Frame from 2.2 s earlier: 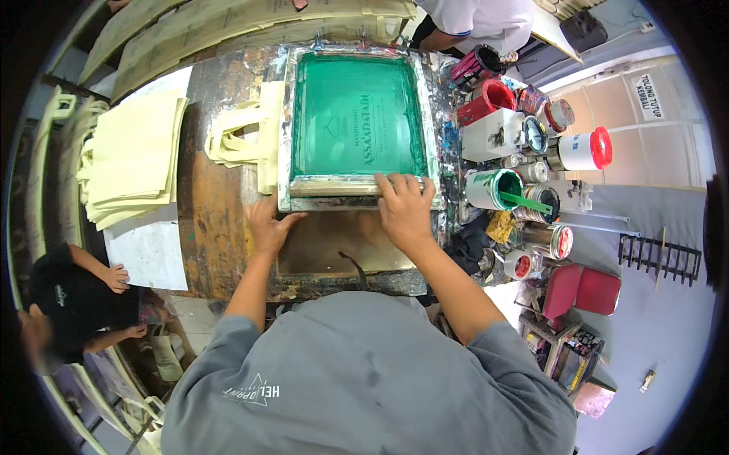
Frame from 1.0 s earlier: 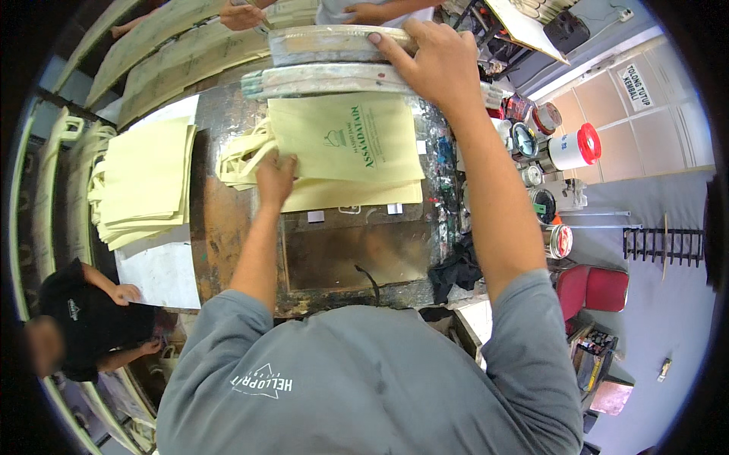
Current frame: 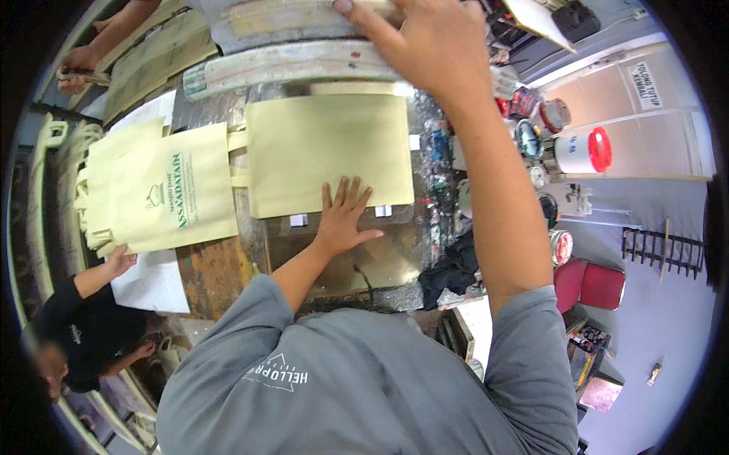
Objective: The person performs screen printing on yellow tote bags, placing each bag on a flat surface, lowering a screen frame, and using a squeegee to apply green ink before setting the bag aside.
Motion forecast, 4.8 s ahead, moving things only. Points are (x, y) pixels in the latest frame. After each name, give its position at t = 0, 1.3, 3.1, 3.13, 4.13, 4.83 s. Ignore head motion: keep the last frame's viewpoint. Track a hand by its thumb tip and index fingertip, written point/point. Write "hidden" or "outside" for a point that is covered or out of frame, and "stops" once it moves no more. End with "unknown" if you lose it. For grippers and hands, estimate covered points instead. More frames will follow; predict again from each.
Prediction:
screen printing frame with green ink: (330, 68) (332, 145) (339, 142) (339, 142) (322, 118) (315, 79)
wooden-handled squeegee: (325, 17) (332, 144) (342, 192) (343, 197) (326, 124) (312, 34)
yellow tote bag: (330, 154) (330, 154) (330, 154) (330, 154) (330, 154) (322, 139)
left hand: (381, 234)/(369, 188) (209, 228)/(275, 203) (338, 199)/(312, 195) (339, 201)/(313, 196) (278, 180)/(236, 158) (263, 179)/(251, 180)
right hand: (346, 5)/(400, 19) (377, 158)/(378, 123) (372, 200)/(368, 186) (372, 200)/(368, 186) (359, 133)/(400, 118) (352, 26)/(408, 32)

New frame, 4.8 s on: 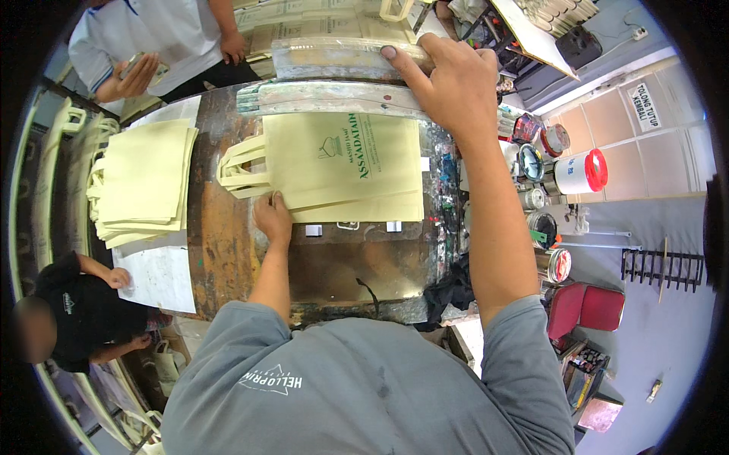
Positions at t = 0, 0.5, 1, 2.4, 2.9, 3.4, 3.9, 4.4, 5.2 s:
screen printing frame with green ink: (347, 99) (344, 106) (345, 98) (357, 163) (358, 162) (358, 162) (360, 162) (360, 150) (344, 96)
wooden-handled squeegee: (351, 59) (351, 69) (355, 58) (350, 137) (350, 104) (354, 166) (352, 221) (358, 162) (353, 57)
yellow tote bag: (342, 157) (199, 185) (57, 278) (57, 278) (57, 278) (57, 278) (57, 278) (57, 278) hidden
yellow tote bag: (370, 210) (370, 210) (370, 210) (370, 210) (370, 210) (370, 210) (370, 210) (370, 210) (338, 159)
left hand: (282, 191)/(270, 190) (140, 211)/(135, 213) (387, 252)/(376, 208) (271, 232)/(305, 229) (340, 129)/(319, 104) (349, 174)/(324, 167) (328, 237)/(299, 206) (307, 206)/(267, 178) (267, 160)/(260, 159)
right hand: (386, 56)/(430, 65) (384, 75)/(428, 81) (393, 54)/(435, 72) (379, 150)/(378, 130) (376, 116)/(372, 94) (380, 178)/(376, 159) (382, 231)/(381, 214) (382, 174)/(414, 161) (390, 55)/(432, 61)

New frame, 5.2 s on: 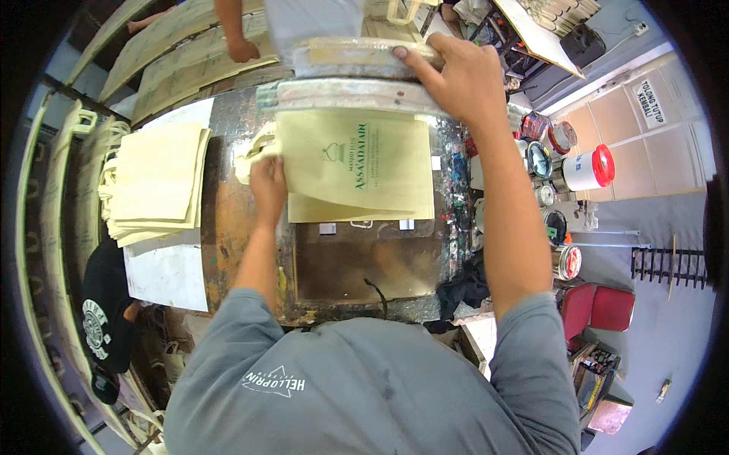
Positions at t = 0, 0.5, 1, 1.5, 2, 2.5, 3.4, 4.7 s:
screen printing frame with green ink: (359, 96) (362, 109) (366, 104) (368, 146) (372, 159) (371, 166) (371, 163) (358, 101)
wooden-handled squeegee: (367, 58) (370, 74) (371, 62) (370, 154) (366, 207) (361, 115) (368, 192) (363, 60)
yellow tote bag: (351, 159) (187, 188) (187, 189) (187, 189) (187, 189) (187, 189) hidden hidden
yellow tote bag: (330, 212) (330, 212) (330, 212) (330, 212) (330, 212) (330, 212) (330, 212) (363, 161)
left hand: (281, 161)/(274, 159) (112, 219)/(106, 221) (402, 255)/(395, 213) (252, 205)/(302, 188) (285, 224)/(315, 227) (296, 227)/(320, 247) (363, 200)/(340, 193) (316, 199)/(287, 196)
right hand: (401, 56)/(441, 62) (398, 69)/(432, 71) (399, 52)/(443, 69) (409, 168)/(420, 138) (399, 220)/(395, 197) (388, 128)/(387, 106) (397, 195)/(391, 186) (396, 60)/(438, 65)

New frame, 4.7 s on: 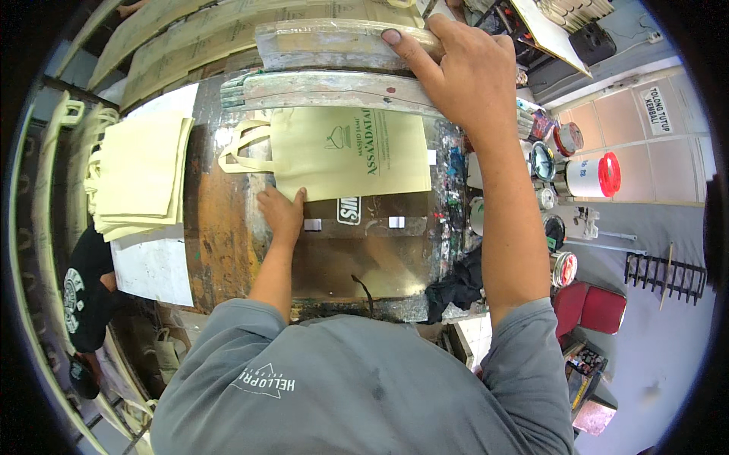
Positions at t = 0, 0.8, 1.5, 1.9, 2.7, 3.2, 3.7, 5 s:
screen printing frame with green ink: (342, 91) (348, 100) (348, 100) (340, 82) (352, 99) (373, 101) (353, 96) (361, 153)
wooden-handled squeegee: (347, 44) (371, 63) (365, 59) (358, 37) (358, 53) (370, 44) (348, 51) (353, 151)
yellow tote bag: (351, 152) (145, 214) (127, 264) (127, 264) hidden hidden hidden hidden
yellow tote bag: hidden hidden (144, 163) (140, 170) (313, 157) (351, 170) (354, 169) (280, 164)
small stack of yellow tote bags: hidden hidden (151, 168) (146, 175) (314, 165) (352, 178) (353, 176) (267, 170)
left hand: (302, 191)/(271, 187) (86, 250)/(88, 244) (179, 169)/(171, 170) (172, 172)/(170, 174) (385, 167)/(381, 162) (390, 142)/(383, 124) (351, 144)/(344, 104) (268, 228)/(304, 227)
right hand: (387, 45)/(438, 52) (414, 58)/(451, 61) (416, 54)/(450, 54) (406, 26)/(450, 35) (385, 47)/(436, 53) (399, 22)/(434, 45) (388, 29)/(431, 44) (385, 161)/(385, 144)

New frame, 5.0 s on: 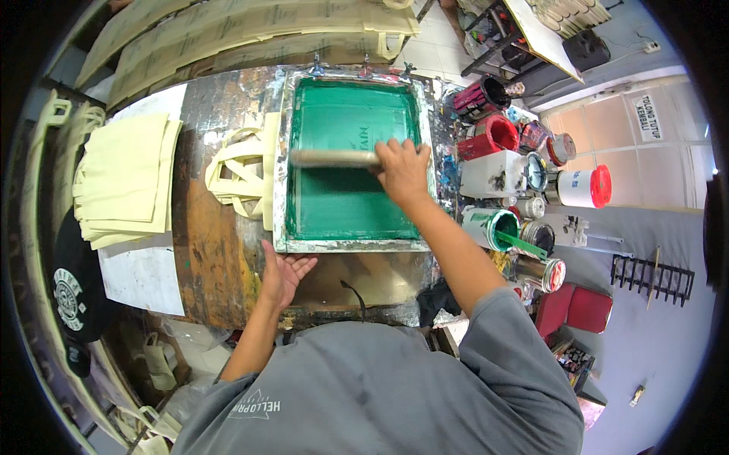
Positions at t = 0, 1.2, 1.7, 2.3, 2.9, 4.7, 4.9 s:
wooden-handled squeegee: (347, 159) (359, 82) (359, 105) (421, 139) (405, 173) (350, 174) (350, 207)
left hand: (260, 239)/(296, 235) (278, 236)/(301, 249) (279, 234)/(305, 247) (287, 228)/(310, 240) (288, 227)/(312, 241) (343, 180)/(313, 170) (342, 218)/(312, 207)
right hand: (379, 170)/(380, 153) (388, 101)/(392, 79) (391, 127)/(390, 113) (419, 163)/(436, 155) (392, 188)/(411, 184) (383, 186)/(382, 166) (379, 218)/(381, 201)

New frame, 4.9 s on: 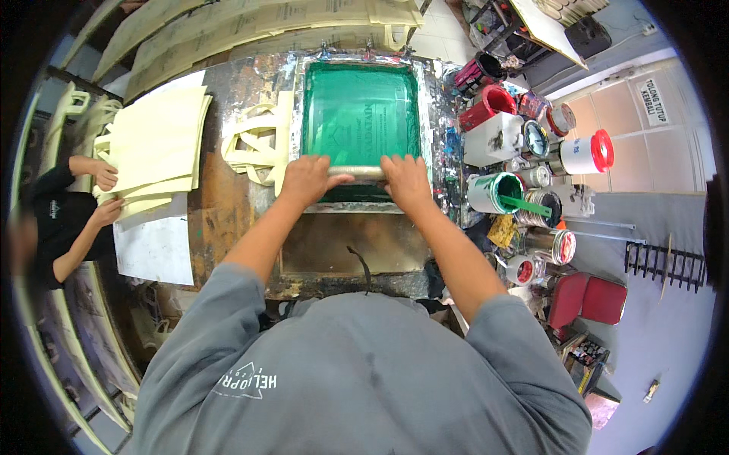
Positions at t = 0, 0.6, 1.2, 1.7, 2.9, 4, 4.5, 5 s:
screen printing frame with green ink: (361, 132) (361, 133) (342, 90) (344, 67) (343, 41) (350, 50) (361, 123) (359, 126)
wooden-handled squeegee: (357, 174) (351, 195) (345, 55) (357, 34) (358, 11) (360, 21) (356, 134) (358, 155)
yellow tote bag: (282, 136) (282, 136) (282, 136) (351, 127) (157, 223) (157, 223) hidden hidden
left hand: (348, 184)/(320, 175) (309, 215)/(288, 189) (300, 165)/(260, 158) (294, 168)/(279, 166) (364, 208)/(350, 164) (401, 207)/(383, 156) (274, 181)/(315, 177) (280, 192)/(316, 188)
right hand: (385, 186)/(386, 168) (382, 205)/(378, 188) (379, 62)/(418, 57) (394, 39)/(431, 50) (394, 11)/(433, 26) (395, 21)/(431, 33) (389, 155)/(398, 127) (393, 167)/(390, 148)

